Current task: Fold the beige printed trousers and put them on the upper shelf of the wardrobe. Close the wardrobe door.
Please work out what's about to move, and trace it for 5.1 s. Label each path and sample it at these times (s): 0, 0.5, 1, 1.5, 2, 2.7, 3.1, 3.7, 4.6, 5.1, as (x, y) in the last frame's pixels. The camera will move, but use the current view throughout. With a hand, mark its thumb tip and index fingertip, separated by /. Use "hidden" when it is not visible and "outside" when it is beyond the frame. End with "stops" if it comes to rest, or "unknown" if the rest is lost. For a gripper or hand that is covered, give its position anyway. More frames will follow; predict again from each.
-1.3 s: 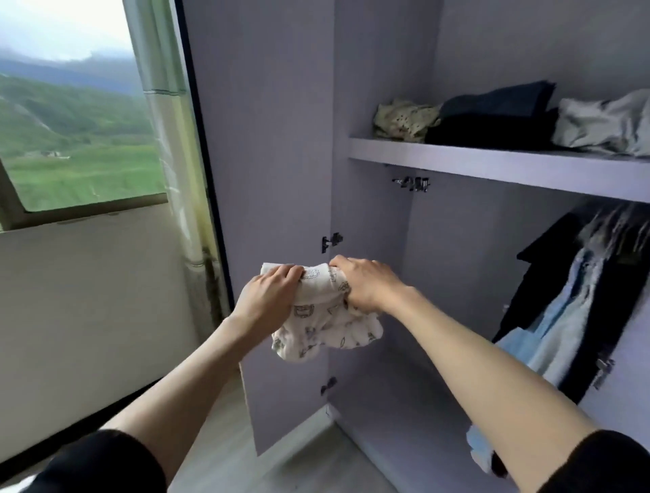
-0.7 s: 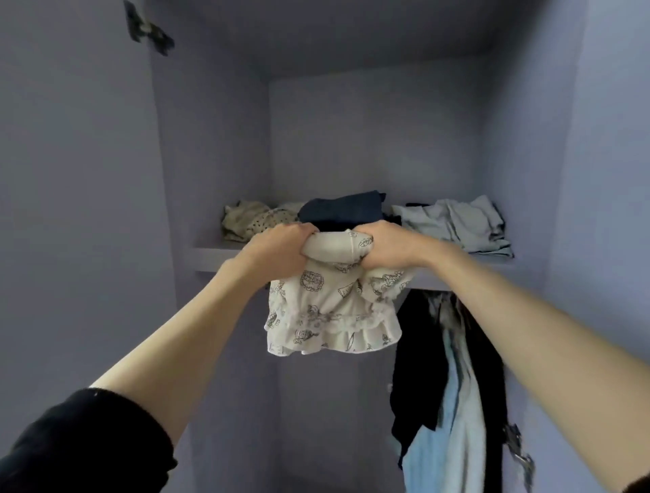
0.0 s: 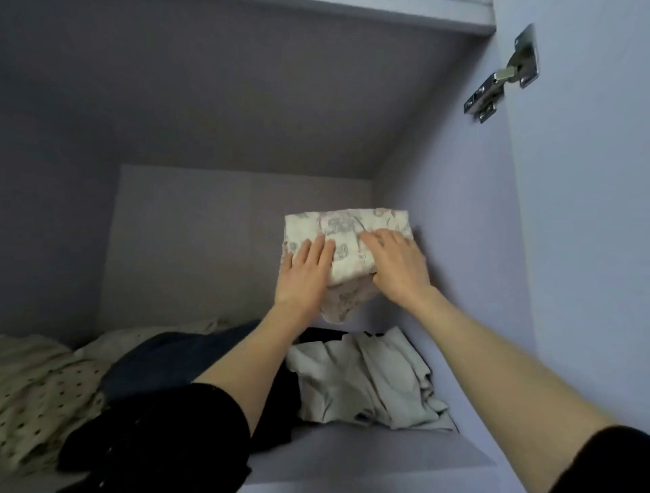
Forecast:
beige printed trousers: (346, 254) (355, 347) (356, 352) (345, 359) stops
left hand: (309, 281)/(328, 235) (350, 372)/(350, 341) (307, 382)/(321, 351) outside unknown
right hand: (379, 267)/(362, 232) (366, 360)/(355, 338) (374, 385)/(359, 352) outside unknown

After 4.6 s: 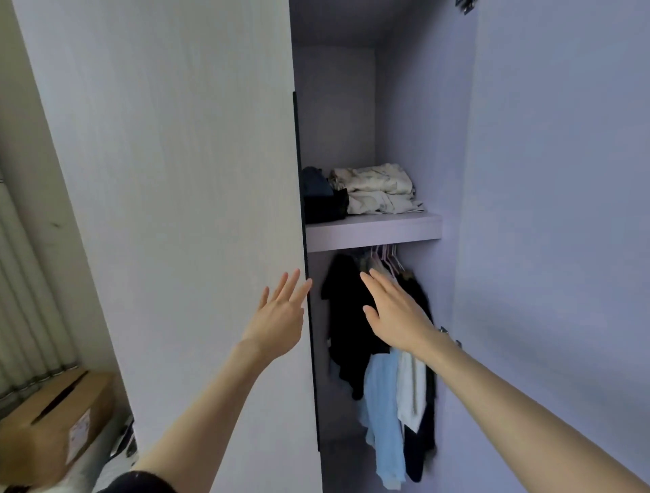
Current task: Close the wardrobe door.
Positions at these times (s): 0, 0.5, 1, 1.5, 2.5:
plain pale wardrobe door: (557, 254) (557, 254) (555, 264) (450, 274) (404, 239)
left hand: (296, 304)/(307, 272) (538, 375)/(553, 321) outside (468, 363)/(413, 297) (316, 277)/(290, 245)
right hand: (365, 301)/(363, 267) outside outside (501, 319)/(474, 277) (340, 290)/(335, 250)

